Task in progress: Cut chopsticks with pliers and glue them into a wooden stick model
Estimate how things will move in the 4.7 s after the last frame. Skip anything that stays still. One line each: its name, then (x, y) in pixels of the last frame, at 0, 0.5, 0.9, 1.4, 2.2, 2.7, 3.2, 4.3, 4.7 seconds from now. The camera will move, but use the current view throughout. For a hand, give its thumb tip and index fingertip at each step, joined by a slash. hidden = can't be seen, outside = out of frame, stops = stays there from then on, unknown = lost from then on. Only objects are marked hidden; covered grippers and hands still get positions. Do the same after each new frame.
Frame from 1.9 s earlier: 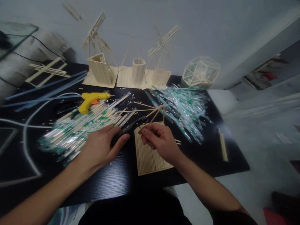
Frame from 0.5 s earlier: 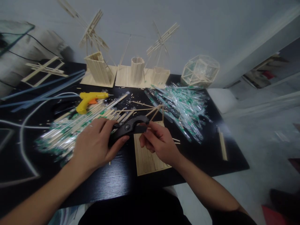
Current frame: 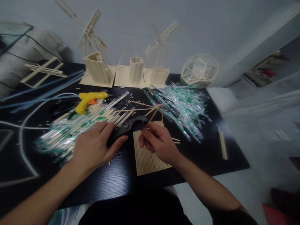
black cutting pliers: (125, 128) (124, 128) (115, 115) (125, 127) (96, 122) (100, 118) (87, 113) (87, 116) (86, 119)
long wooden chopstick: (146, 126) (146, 126) (164, 156) (169, 174) (141, 140) (137, 133) (119, 118) (121, 133) (120, 135)
short wooden stick: (177, 142) (177, 142) (177, 142) (177, 142) (150, 140) (147, 141) (126, 141) (122, 146) (121, 145)
left hand: (123, 135)/(114, 131) (124, 135)/(114, 131) (113, 122)/(115, 137) (136, 138)/(129, 146) (114, 132)/(108, 134) (117, 129)/(115, 124) (121, 126)/(114, 120) (121, 130)/(114, 123) (119, 133)/(113, 127)
right hand: (142, 128)/(137, 132) (142, 128)/(137, 131) (145, 129)/(140, 123) (174, 133)/(166, 129) (162, 139)/(160, 141) (159, 146)/(158, 154) (134, 146)/(134, 147) (119, 136)/(115, 135) (118, 141)/(114, 139)

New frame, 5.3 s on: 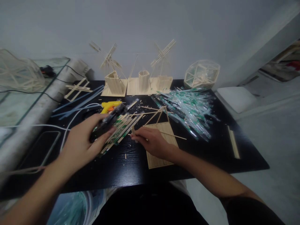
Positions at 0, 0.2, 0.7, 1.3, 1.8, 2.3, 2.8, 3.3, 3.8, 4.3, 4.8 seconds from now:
black cutting pliers: (109, 120) (111, 126) (117, 130) (116, 129) (102, 121) (131, 137) (140, 139) (140, 141) (140, 139) (141, 143) (109, 128)
long wooden chopstick: (134, 131) (133, 131) (138, 134) (138, 134) (136, 127) (158, 139) (156, 141) (155, 141) (166, 158) (170, 166) (194, 144)
short wooden stick: (136, 137) (135, 138) (136, 140) (136, 140) (154, 142) (160, 140) (166, 141) stops
left hand: (114, 130)/(114, 120) (105, 132)/(110, 116) (104, 130)/(112, 121) (100, 128)/(111, 122) (107, 122)/(104, 121) (129, 139)/(125, 143) (138, 143)/(132, 144) (138, 144)/(135, 142) (139, 142)/(133, 149) (141, 143)/(133, 155) (116, 127)/(107, 133)
right hand: (133, 138)/(131, 138) (132, 138)/(131, 139) (133, 137)/(133, 139) (132, 137)/(132, 139) (157, 145)/(158, 146) (159, 138)/(158, 139) (155, 138)/(153, 145) (156, 141)/(154, 151) (154, 144)/(152, 140) (157, 153)/(151, 133) (182, 131)/(181, 120)

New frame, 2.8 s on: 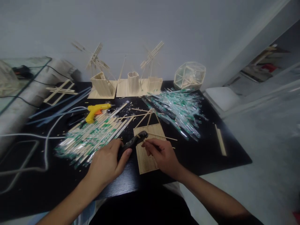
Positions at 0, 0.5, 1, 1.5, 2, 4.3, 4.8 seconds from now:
black cutting pliers: (130, 144) (130, 146) (130, 144) (131, 148) (96, 133) (108, 132) (108, 132)
long wooden chopstick: (146, 145) (144, 146) (156, 164) (159, 172) (185, 146) (179, 138) (175, 127)
left hand: (128, 148)/(122, 149) (127, 150)/(125, 147) (128, 147)/(122, 155) (130, 148)/(123, 161) (103, 132)/(95, 139) unknown
right hand: (145, 143)/(143, 150) (145, 146)/(144, 156) (143, 150)/(142, 144) (146, 158)/(140, 138) (173, 132)/(172, 122) (171, 128)/(171, 125) (179, 120)/(178, 119)

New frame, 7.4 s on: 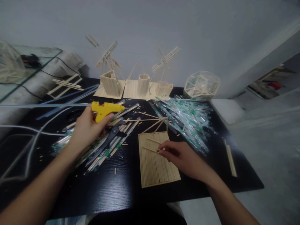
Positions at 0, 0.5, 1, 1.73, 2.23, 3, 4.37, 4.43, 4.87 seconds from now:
yellow hot glue gun: hidden (102, 107) (118, 128) (118, 130) (118, 141) (126, 149) (130, 152) stops
long wooden chopstick: hidden hidden hidden hidden (174, 145) (160, 142) (164, 144) stops
short wooden stick: (152, 151) (156, 152) (174, 149) (197, 151) stops
short wooden stick: (156, 142) (157, 142) (184, 146) (185, 140) (187, 144) (189, 150) stops
right hand: (159, 151)/(159, 155) (159, 155)/(162, 145) (181, 150)/(182, 153) (191, 138)/(184, 137) (180, 137)/(174, 141) (166, 137)/(162, 141) (171, 137)/(165, 141) (171, 138)/(165, 142) (168, 140)/(163, 143)

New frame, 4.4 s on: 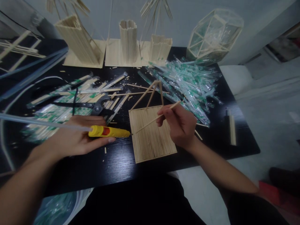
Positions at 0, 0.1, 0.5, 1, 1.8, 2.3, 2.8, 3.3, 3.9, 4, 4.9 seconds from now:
yellow hot glue gun: (108, 133) (108, 133) (108, 131) (105, 127) (101, 120) (94, 107) (86, 99) (91, 100) stops
long wooden chopstick: (156, 119) (156, 118) (156, 119) (155, 119) (153, 121) (151, 123) (151, 121) (152, 125) stops
right hand: (166, 110)/(158, 116) (166, 111)/(158, 117) (161, 114)/(155, 119) (161, 113)/(155, 118) (158, 116)/(153, 121) (155, 120)/(152, 125) (139, 130)/(139, 130) (137, 133)/(134, 134) stops

